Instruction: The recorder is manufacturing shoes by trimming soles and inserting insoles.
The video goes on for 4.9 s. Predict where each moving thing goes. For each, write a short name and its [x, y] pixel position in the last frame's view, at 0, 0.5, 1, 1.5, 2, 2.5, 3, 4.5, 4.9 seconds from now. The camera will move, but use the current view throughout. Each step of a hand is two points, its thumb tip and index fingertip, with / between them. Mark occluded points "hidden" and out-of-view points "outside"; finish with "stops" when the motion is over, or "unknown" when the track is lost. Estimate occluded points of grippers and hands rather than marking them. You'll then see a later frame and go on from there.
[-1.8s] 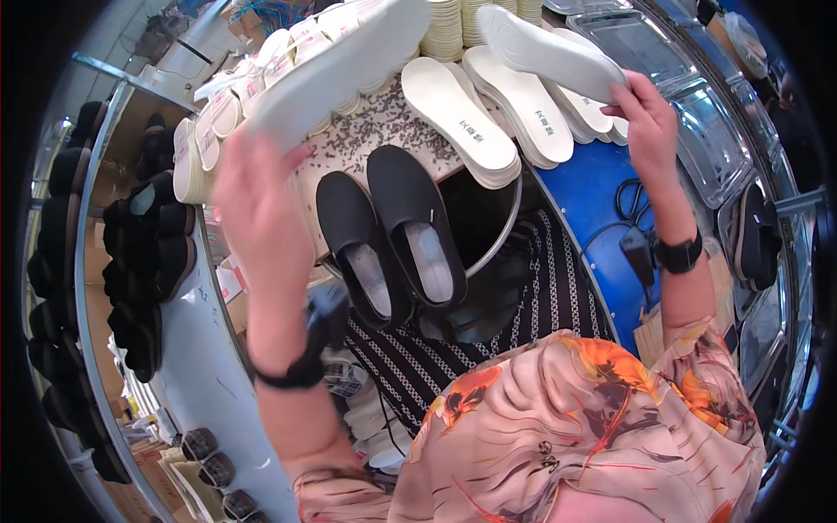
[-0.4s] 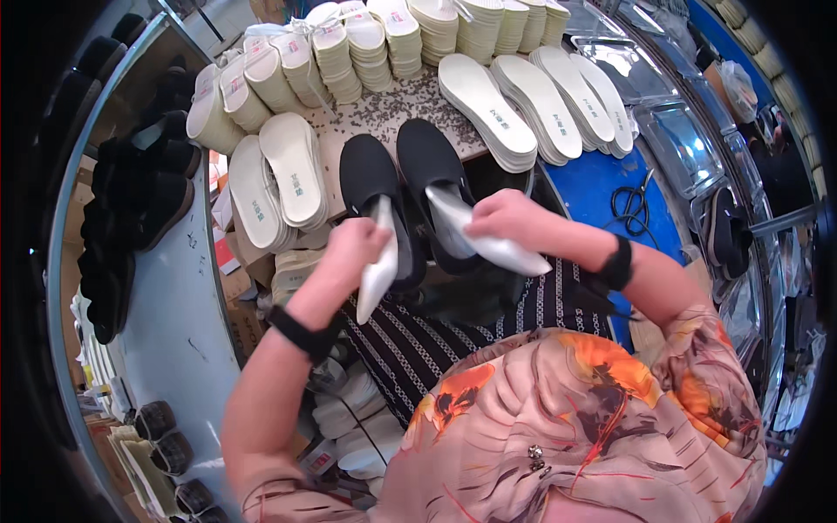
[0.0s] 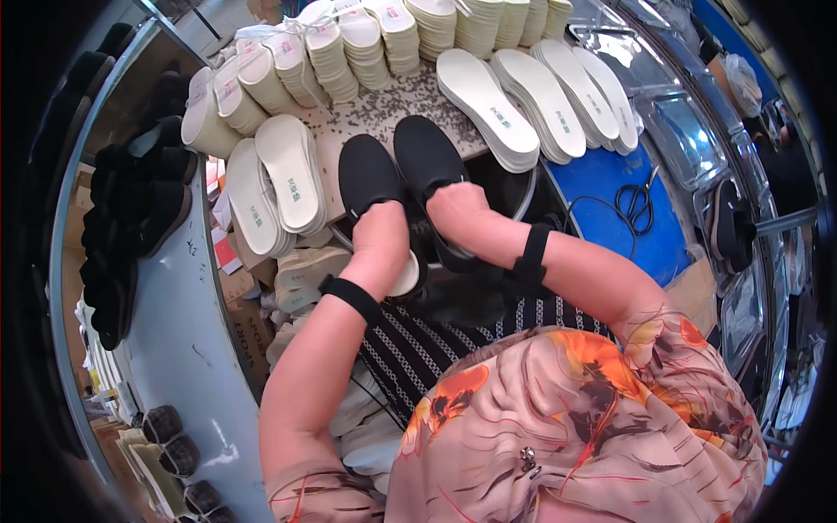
pair of black slip-on shoes: [405, 190] [411, 199] [406, 191] [330, 186] [155, 200] [150, 209] [151, 212] [140, 195] [139, 222]
white insole: [403, 268] [386, 252] [394, 261] hidden hidden hidden hidden hidden hidden
left hand: [395, 231]/[388, 224] [402, 230]/[379, 220] [413, 223]/[400, 234] [300, 217]/[302, 218] [126, 198]/[137, 204] [130, 206]/[142, 208] [127, 210]/[133, 215] [140, 196]/[119, 204] [164, 237]/[133, 252]
right hand: [441, 215]/[443, 218] [449, 221]/[452, 216] [448, 233]/[453, 216] [532, 163]/[523, 148] [223, 132]/[218, 139] [157, 127]/[161, 121] [146, 102]/[140, 87] [427, 179]/[414, 163] [371, 163]/[357, 153]

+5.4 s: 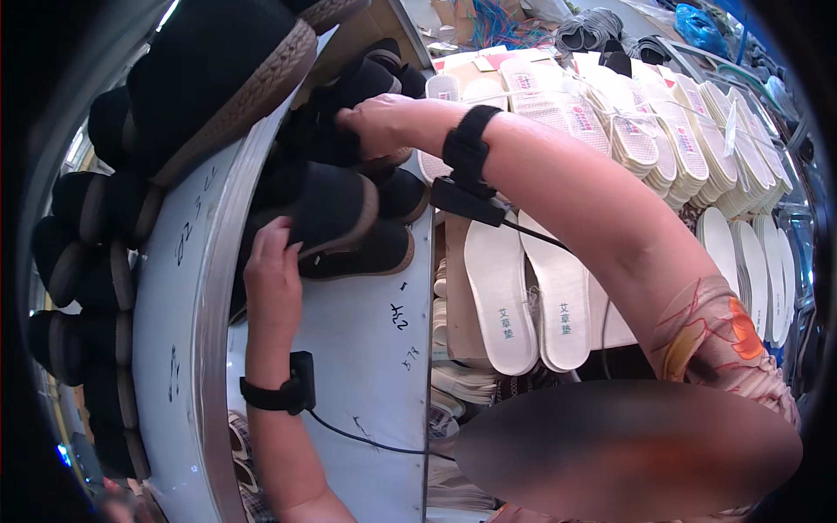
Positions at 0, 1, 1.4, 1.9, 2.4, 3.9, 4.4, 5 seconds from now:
pair of black slip-on shoes: [318, 207] [334, 200] stops
pair of black slip-on shoes: hidden hidden hidden hidden hidden [629, 354] [579, 421] [591, 446]
black-handled scissors: hidden hidden [759, 381] [759, 381] [759, 381] [757, 379] [735, 403] [690, 422]
left hand: [293, 246]/[287, 232] [396, 246]/[338, 247] [370, 240]/[345, 217] [643, 423]/[649, 388] [678, 429]/[684, 399] [620, 368]/[603, 373] [571, 442]/[576, 413] [567, 464]/[580, 440]
right hand: [368, 142]/[338, 114] [326, 154]/[331, 143] [491, 269]/[476, 247] unknown

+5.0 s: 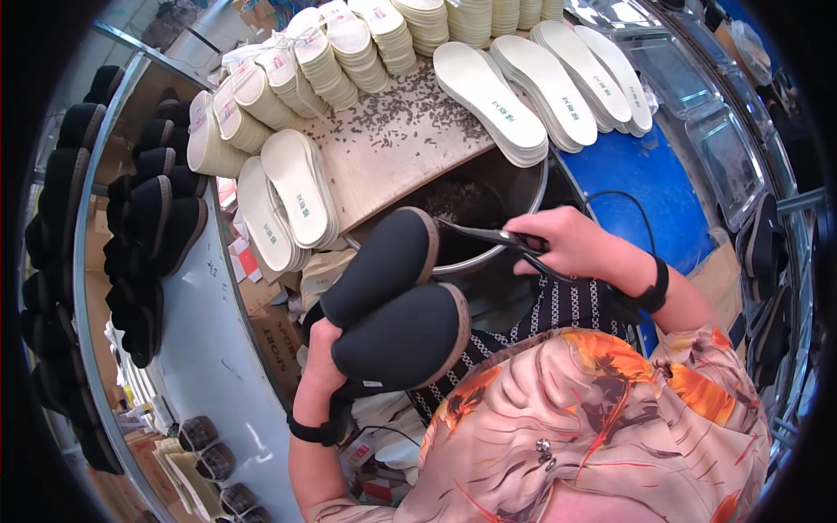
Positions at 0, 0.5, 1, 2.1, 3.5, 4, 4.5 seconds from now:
pair of black slip-on shoes: [390, 307] [394, 278] [385, 287] [413, 204] hidden hidden hidden
pair of black slip-on shoes: [762, 242] [762, 242] [762, 242] [762, 242] [762, 242] [746, 180] [750, 134]
black-handled scissors: [507, 241] [518, 248] [520, 245] [675, 192] stops
left hand: [370, 333]/[371, 305] [376, 306]/[378, 280] [362, 311]/[369, 290] [416, 224]/[395, 213] [46, 211]/[43, 222] [461, 252]/[454, 225] [472, 253]/[458, 227]
right hand: [521, 278]/[510, 235] [533, 283]/[521, 243] [543, 269]/[535, 236] [587, 280]/[582, 274] [543, 237]/[539, 218] [740, 213]/[756, 192] [728, 138]/[729, 137]

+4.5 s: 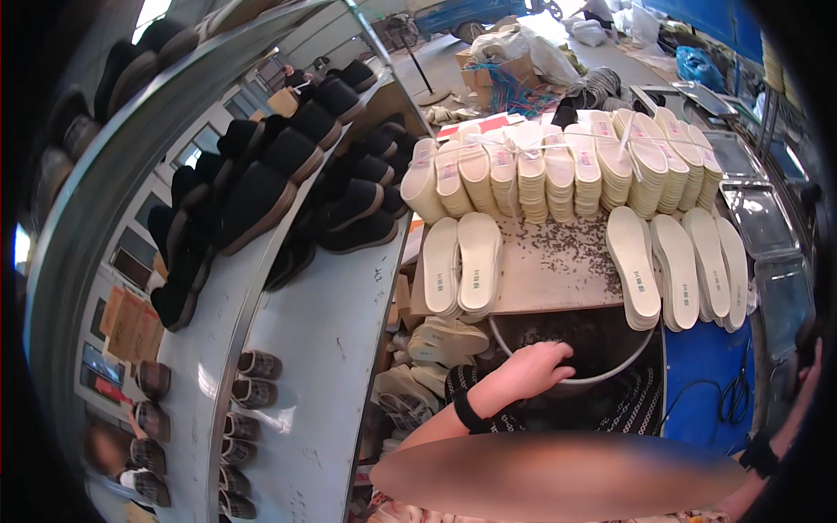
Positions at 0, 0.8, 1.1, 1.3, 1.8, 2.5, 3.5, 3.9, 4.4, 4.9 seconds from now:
pair of black slip-on shoes: [811, 343] [569, 330] [577, 317] [566, 320] [533, 338] [514, 383] [507, 337] [515, 336] [561, 305] [699, 244]
black-handled scissors: [736, 390] [740, 370] [738, 387] [737, 390] [761, 369] [589, 358] [739, 399] [741, 403] [733, 382] [728, 359]
left hand: [571, 373]/[571, 352] [511, 327]/[505, 326] [550, 329]/[527, 332] [538, 327]/[527, 326] [507, 367]/[512, 342] [468, 398]/[483, 376] [483, 347]/[494, 340] [499, 352]/[509, 352] [549, 346]/[533, 329] [600, 261]/[567, 252]
right hand: [794, 345]/[797, 345] [721, 377]/[730, 375] [729, 400]/[746, 393] [731, 397]/[749, 386] [754, 379]/[755, 346] [595, 385]/[602, 348] [736, 379]/[747, 372] [741, 395]/[752, 385] [736, 376]/[743, 360] [734, 361]/[736, 339]

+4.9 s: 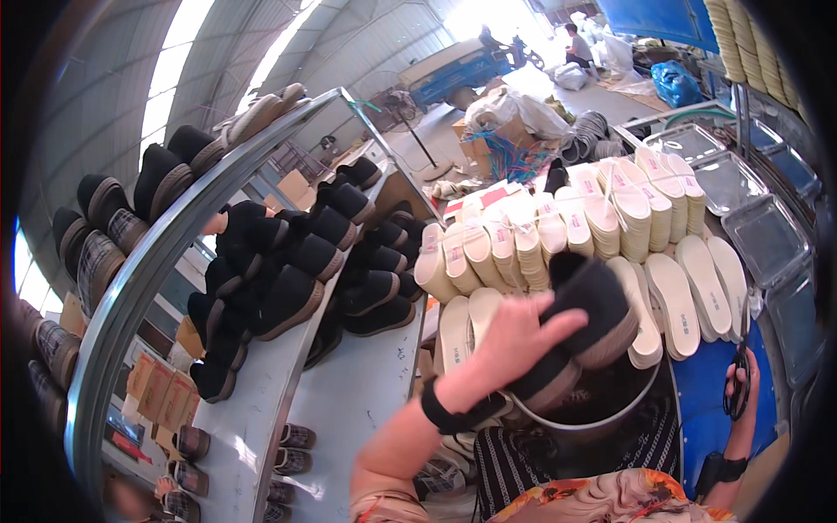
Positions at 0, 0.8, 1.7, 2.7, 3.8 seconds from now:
pair of black slip-on shoes: [575, 327] [350, 166] hidden hidden hidden
pair of black slip-on shoes: hidden hidden hidden [565, 374] [526, 438]
black-handled scissors: [740, 366] [703, 348] hidden [533, 431] [600, 402]
left hand: [578, 322]/[553, 318] [342, 154]/[325, 149] [575, 444]/[582, 424] [543, 391]/[529, 382] [494, 445]/[502, 425]
right hand: [741, 368]/[742, 347] [707, 334]/[703, 327] unknown

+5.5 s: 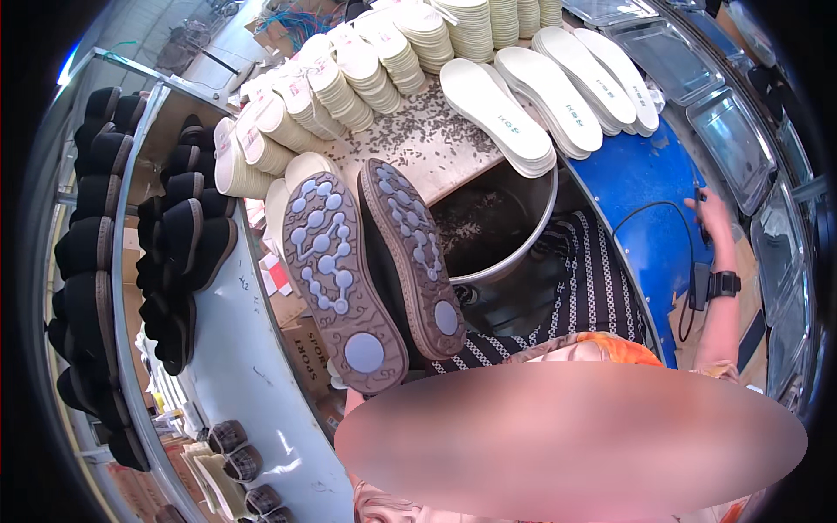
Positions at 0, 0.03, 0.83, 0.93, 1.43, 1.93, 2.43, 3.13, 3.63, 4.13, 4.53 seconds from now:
pair of black slip-on shoes: [373, 268] [376, 269] [411, 193] stops
white insole: [586, 75] [586, 75] [586, 75] [586, 75] [572, 63] [576, 61] [536, 30] [398, 251] [408, 251] [388, 340] [423, 282]
white insole: [623, 76] [623, 76] [623, 76] [623, 76] [619, 74] [615, 74] [612, 76] [438, 174] [434, 202] [562, 267] [476, 248]
left hand: [371, 283]/[382, 268] [373, 282]/[384, 267] [544, 159]/[527, 144] [602, 135]/[587, 114] [623, 123]/[610, 102] [612, 85]/[601, 81] [515, 21]/[523, 18] [429, 325]/[419, 294] [439, 244]/[378, 220] [394, 321]/[403, 339] [433, 280]/[429, 281]
right hand: [686, 191]/[693, 186] [691, 196]/[700, 187] [658, 145]/[651, 110] [646, 131]/[637, 95] [645, 137]/[637, 105] [640, 134]/[639, 103] [645, 127]/[639, 103] [537, 226]/[512, 218] [456, 245]/[447, 186] [549, 254]/[549, 274] [489, 267]/[490, 261]

